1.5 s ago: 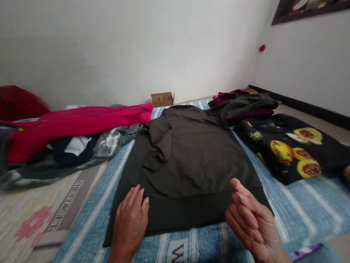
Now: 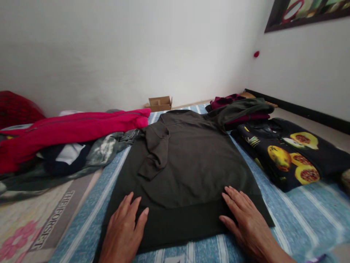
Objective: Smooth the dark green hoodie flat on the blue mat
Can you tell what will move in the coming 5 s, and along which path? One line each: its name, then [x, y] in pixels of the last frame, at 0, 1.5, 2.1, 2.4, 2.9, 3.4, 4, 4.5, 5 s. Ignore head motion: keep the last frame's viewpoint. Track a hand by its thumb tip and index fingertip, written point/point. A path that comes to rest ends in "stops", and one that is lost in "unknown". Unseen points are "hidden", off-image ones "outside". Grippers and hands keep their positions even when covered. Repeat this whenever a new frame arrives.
dark green hoodie: [189, 159] [189, 159] [182, 153] [183, 153] [184, 149] [187, 145] [186, 141] [189, 136] [189, 136]
left hand: [146, 210]/[141, 198] [169, 133]/[162, 132] [196, 122]/[195, 124] [198, 118]/[198, 119] [201, 115]/[203, 112] [201, 114]/[203, 113] [202, 117]/[198, 116] [203, 119]/[197, 117] [201, 121]/[196, 120]

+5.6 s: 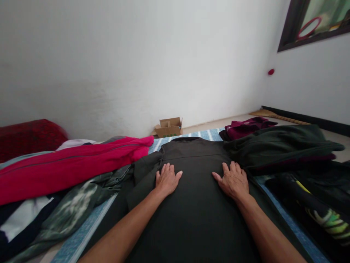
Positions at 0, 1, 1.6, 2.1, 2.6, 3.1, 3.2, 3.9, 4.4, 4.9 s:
left hand: [180, 172]/[174, 167] [227, 160]/[230, 157] [231, 159]/[231, 155] [230, 158]/[233, 154] [232, 159]/[233, 155] [231, 158]/[232, 155] [230, 158]/[232, 155] [230, 157]/[227, 151] [226, 155]/[225, 149] [213, 155]/[215, 150]
right hand: [215, 173]/[225, 165] [217, 172]/[227, 164] [219, 171]/[229, 163] [219, 171]/[230, 163] [220, 171]/[230, 164] [220, 171]/[230, 163] [220, 171]/[230, 163] [220, 170]/[230, 165] [221, 171]/[229, 169] [217, 172]/[221, 171]

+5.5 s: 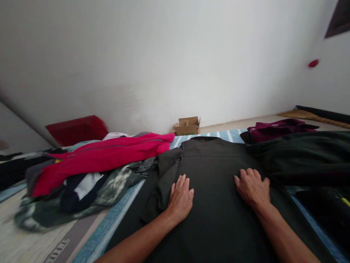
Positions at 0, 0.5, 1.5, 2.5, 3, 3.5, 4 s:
left hand: [191, 190]/[189, 180] [165, 166]/[169, 158] [151, 160]/[158, 156] [174, 167]/[177, 163] [177, 165]/[173, 159] [178, 163]/[174, 159] [181, 159]/[175, 161]

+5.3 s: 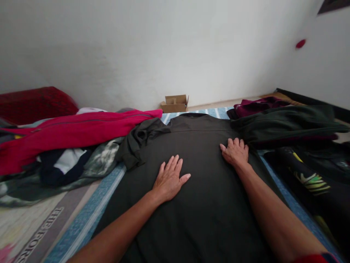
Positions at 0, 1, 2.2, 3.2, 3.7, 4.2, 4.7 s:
right hand: [221, 145]/[229, 144] [219, 177]/[228, 163] [228, 190]/[237, 174] [228, 189]/[238, 173] [228, 190]/[238, 174] [230, 190]/[239, 174] [231, 191]/[240, 175]

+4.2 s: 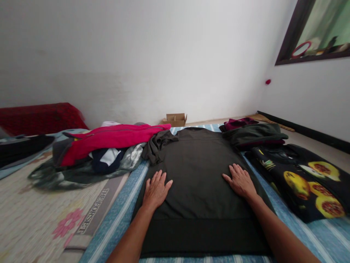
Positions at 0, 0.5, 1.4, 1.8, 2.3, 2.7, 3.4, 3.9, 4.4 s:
left hand: [170, 182]/[165, 174] [172, 186]/[168, 178] [149, 204]/[148, 193] [146, 202]/[140, 194] [143, 203]/[141, 195] [138, 208]/[138, 199] [171, 196]/[171, 185] stops
right hand: [224, 176]/[230, 167] [225, 177]/[231, 168] [228, 178]/[232, 169] [226, 176]/[231, 169] [171, 196]/[177, 180] unknown

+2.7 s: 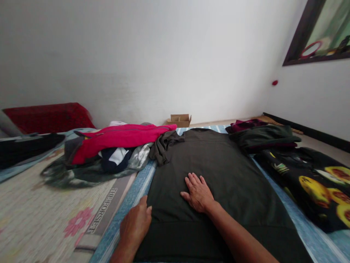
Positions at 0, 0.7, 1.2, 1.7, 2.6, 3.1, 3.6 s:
left hand: [147, 208]/[146, 199] [179, 197]/[179, 186] stops

